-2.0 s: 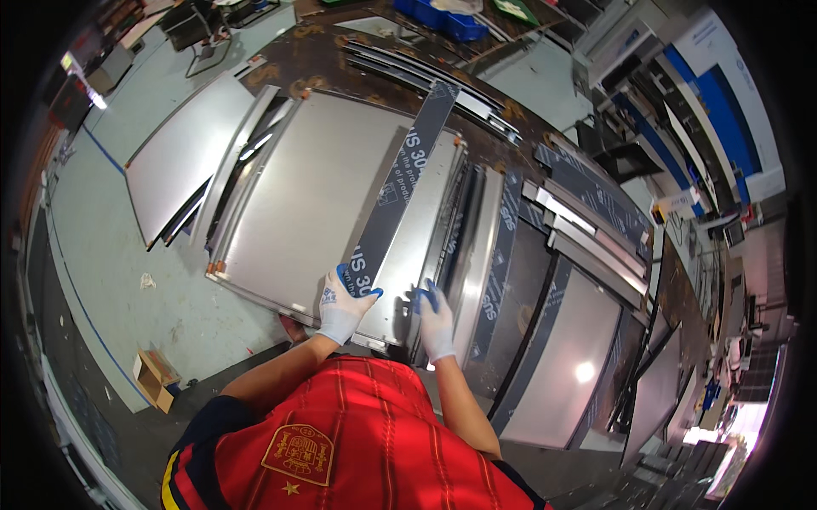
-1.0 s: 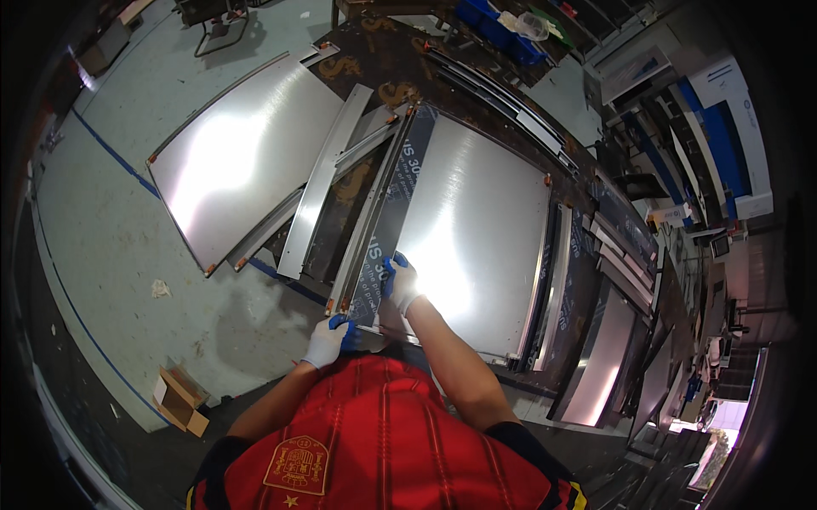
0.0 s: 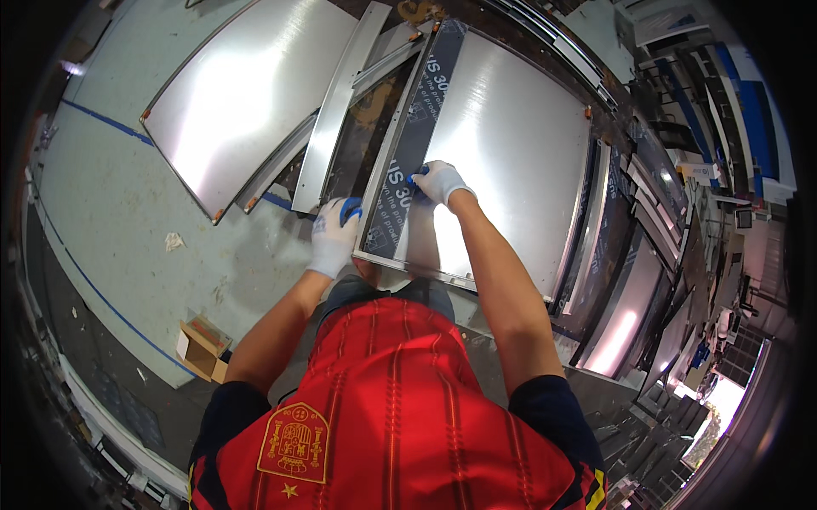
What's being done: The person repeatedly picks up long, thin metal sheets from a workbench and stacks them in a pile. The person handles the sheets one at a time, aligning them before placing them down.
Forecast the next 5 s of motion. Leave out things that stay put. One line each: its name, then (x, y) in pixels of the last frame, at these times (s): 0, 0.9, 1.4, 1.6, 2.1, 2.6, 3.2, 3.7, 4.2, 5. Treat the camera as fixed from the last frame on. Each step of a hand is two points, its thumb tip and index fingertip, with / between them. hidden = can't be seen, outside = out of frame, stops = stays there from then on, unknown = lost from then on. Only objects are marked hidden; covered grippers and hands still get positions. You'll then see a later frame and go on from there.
narrow metal strip with dark SUS 304 film: (411, 140) (417, 137) (419, 147) (423, 140) (425, 129) (424, 143) stops
large stainless steel panel: (492, 159) (495, 164) (490, 181) (492, 178) (488, 193) (478, 172) stops
narrow metal strip with dark film: hidden hidden hidden hidden hidden hidden (577, 236) (581, 238) (608, 239) (580, 261)
left hand: (355, 215)/(350, 202) (409, 206)/(378, 167) (403, 225)/(387, 180) (410, 203)/(397, 164) (413, 157)/(399, 127) (446, 221)/(440, 190) (507, 243)/(502, 215) (506, 240)/(500, 214) (511, 240)/(504, 213) (573, 227)/(605, 212)
right hand: (414, 178)/(423, 179) (398, 267)/(402, 256) (395, 286)/(397, 274) (457, 286)/(465, 272) (533, 309)/(528, 307) (547, 299)/(550, 300) (552, 311)/(561, 300) (568, 301)/(560, 292) (584, 314)/(580, 298) (593, 360)/(584, 345)

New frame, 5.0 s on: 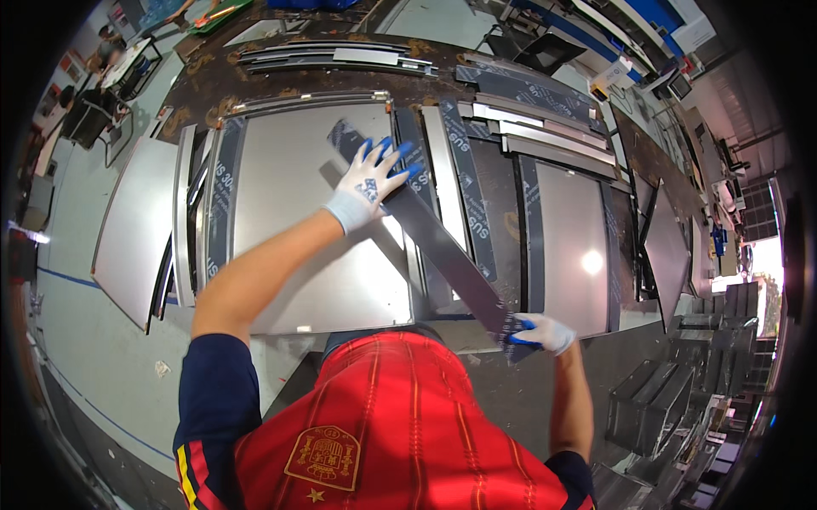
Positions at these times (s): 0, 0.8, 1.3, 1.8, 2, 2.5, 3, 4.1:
narrow metal strip with dark film: (428, 236) (368, 206) (383, 211) (379, 210) (389, 208) (477, 215) (488, 215) (488, 215)
narrow metal strip with dark SUS 304 film: (421, 191) (421, 191) (421, 191) (421, 191) (421, 191) (421, 191) (421, 191) (464, 198)
left hand: (386, 209)/(408, 171) (385, 230)/(351, 235) (395, 238)/(366, 240) (375, 230)/(373, 236) (380, 237)/(382, 234) (419, 267)/(424, 261) (351, 264)/(358, 263) (395, 267)/(402, 264)
right hand: (513, 335)/(501, 322) (387, 338)/(386, 328) (397, 326)/(394, 332) (388, 327)/(392, 325) (400, 327)/(401, 319) (484, 306)/(481, 303) (452, 299)/(469, 290) (455, 295)/(481, 279)

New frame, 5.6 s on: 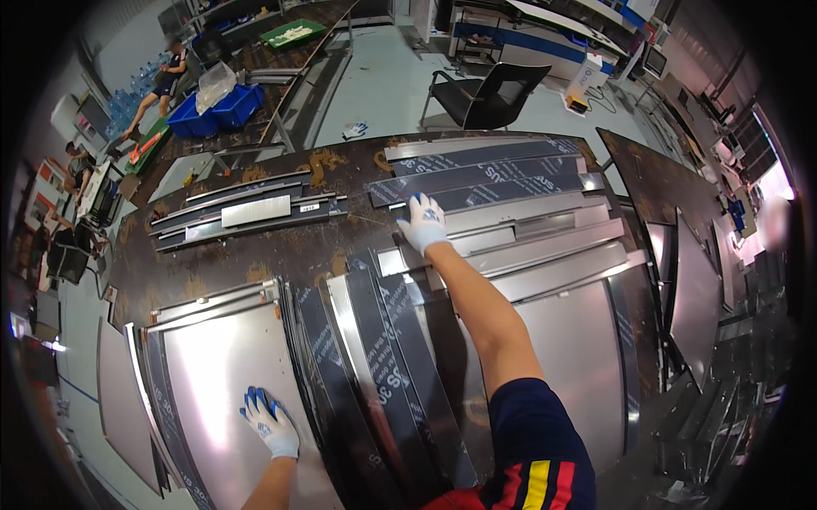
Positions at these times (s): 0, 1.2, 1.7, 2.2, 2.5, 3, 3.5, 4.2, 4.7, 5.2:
narrow metal strip with dark printed film: hidden hidden (509, 211) (501, 246) (520, 253) stops
long steel strip with film backing: hidden hidden hidden hidden hidden (507, 220) (487, 267) (470, 312) (429, 345) (360, 374)
long silver steel strip: hidden hidden hidden hidden hidden (511, 221) (492, 271) (484, 329) (452, 362) (458, 401)
left hand: (274, 409)/(257, 391) (267, 408)/(255, 397) (268, 404)/(256, 393) (270, 405)/(256, 395) (270, 402)/(258, 392) (271, 408)/(255, 395) (267, 410)/(251, 395) (422, 368)/(412, 364) (367, 438)/(362, 442) (330, 464)/(332, 467)
right hand: (399, 223)/(412, 198) (395, 207)/(407, 191) (414, 245)/(418, 232) (443, 319)/(437, 289) (409, 231)/(413, 195) (449, 260)/(446, 244) (390, 369)/(388, 361) (418, 455)/(415, 448) (399, 501)/(383, 491) (442, 492)/(448, 472)

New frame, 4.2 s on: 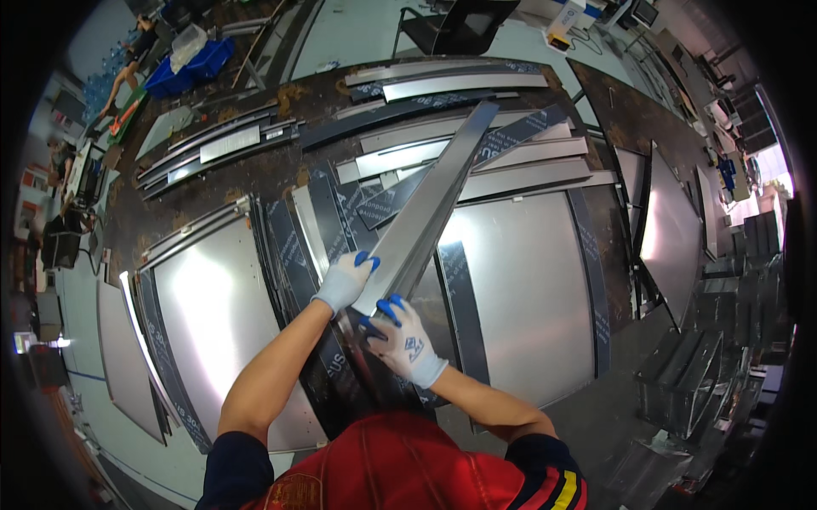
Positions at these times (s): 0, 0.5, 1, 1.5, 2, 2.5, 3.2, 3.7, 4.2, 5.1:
narrow metal strip with dark printed film: (475, 158) (475, 158) (475, 158) (475, 158) (475, 158) (475, 158) (455, 176) (433, 139) hidden hidden
long steel strip with film backing: (421, 210) (383, 244) (320, 279) (341, 288) (380, 268) (301, 295) (290, 284) (287, 272) stops
long silver steel strip: (431, 223) (404, 256) (408, 292) (387, 280) (401, 263) (480, 178) (489, 151) (474, 124) hidden hidden
left hand: (375, 262)/(369, 262) (327, 332)/(325, 338) (298, 365)/(302, 370) (331, 375)/(343, 379) (351, 367)/(350, 358) (326, 351)/(321, 338) (331, 337)/(304, 326) (334, 318)/(296, 314) (331, 323)/(294, 314) (332, 324)/(295, 315)
right hand: (374, 348)/(370, 340) (362, 402)/(347, 391) (405, 394)/(407, 370) (387, 348)/(398, 328) (375, 324)/(376, 320) (451, 199)/(456, 201) (449, 160)/(464, 175) (446, 125)/(449, 139) (435, 133)/(451, 129) (440, 145)/(445, 136)

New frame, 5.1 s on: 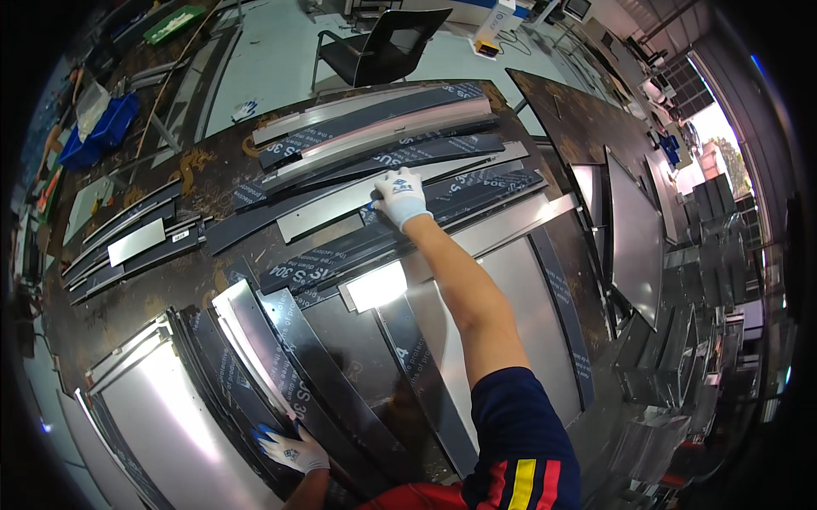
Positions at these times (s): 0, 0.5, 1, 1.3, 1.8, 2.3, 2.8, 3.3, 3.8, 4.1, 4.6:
steel strip with dark film backing: (389, 189) (387, 158) (347, 157) (344, 156) (344, 156) (349, 149) (299, 375) (295, 434) (289, 398) (287, 430) (287, 430)
steel strip with plain dark film backing: hidden hidden hidden (440, 179) (441, 201) (434, 283) (434, 403) (427, 379) (434, 428) (344, 468) (251, 471)
right hand: (375, 205)/(379, 192) (349, 138)/(365, 140) (362, 151)/(372, 140) (357, 217)/(354, 205) (373, 271)/(364, 260) (403, 414)/(398, 404) (425, 502)/(416, 495) (415, 442)/(420, 436) (439, 474)/(434, 471) outside outside

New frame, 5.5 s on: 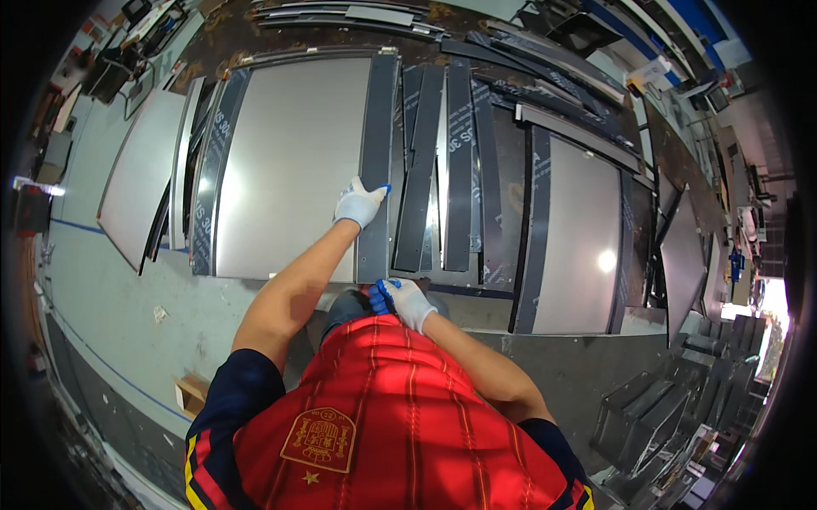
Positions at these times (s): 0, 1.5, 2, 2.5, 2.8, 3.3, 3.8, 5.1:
narrow metal strip with dark SUS 304 film: (212, 166) (212, 166) (212, 166) (212, 166) (212, 166) (221, 161) (252, 161) (524, 241)
large stainless steel panel: (296, 166) (296, 166) (296, 166) (296, 166) (305, 159) (310, 168) (375, 182) (574, 250)
steel strip with plain dark film backing: (375, 163) (379, 167) (382, 161) (388, 153) (390, 164) (396, 162) (469, 187) (622, 254)
left hand: (385, 190)/(355, 179) (350, 261)/(395, 247) (370, 253)/(395, 237) (405, 243)/(408, 228) (273, 216)/(259, 190) (223, 235)/(201, 233) (232, 222)/(241, 225) (491, 344)/(481, 299)
right hand: (378, 281)/(370, 291) (350, 275)/(345, 281) (348, 261)/(342, 270) (405, 276)/(390, 280) (412, 257)/(418, 263) (409, 228)/(406, 239) (477, 267)/(469, 274) (597, 319)/(613, 317)

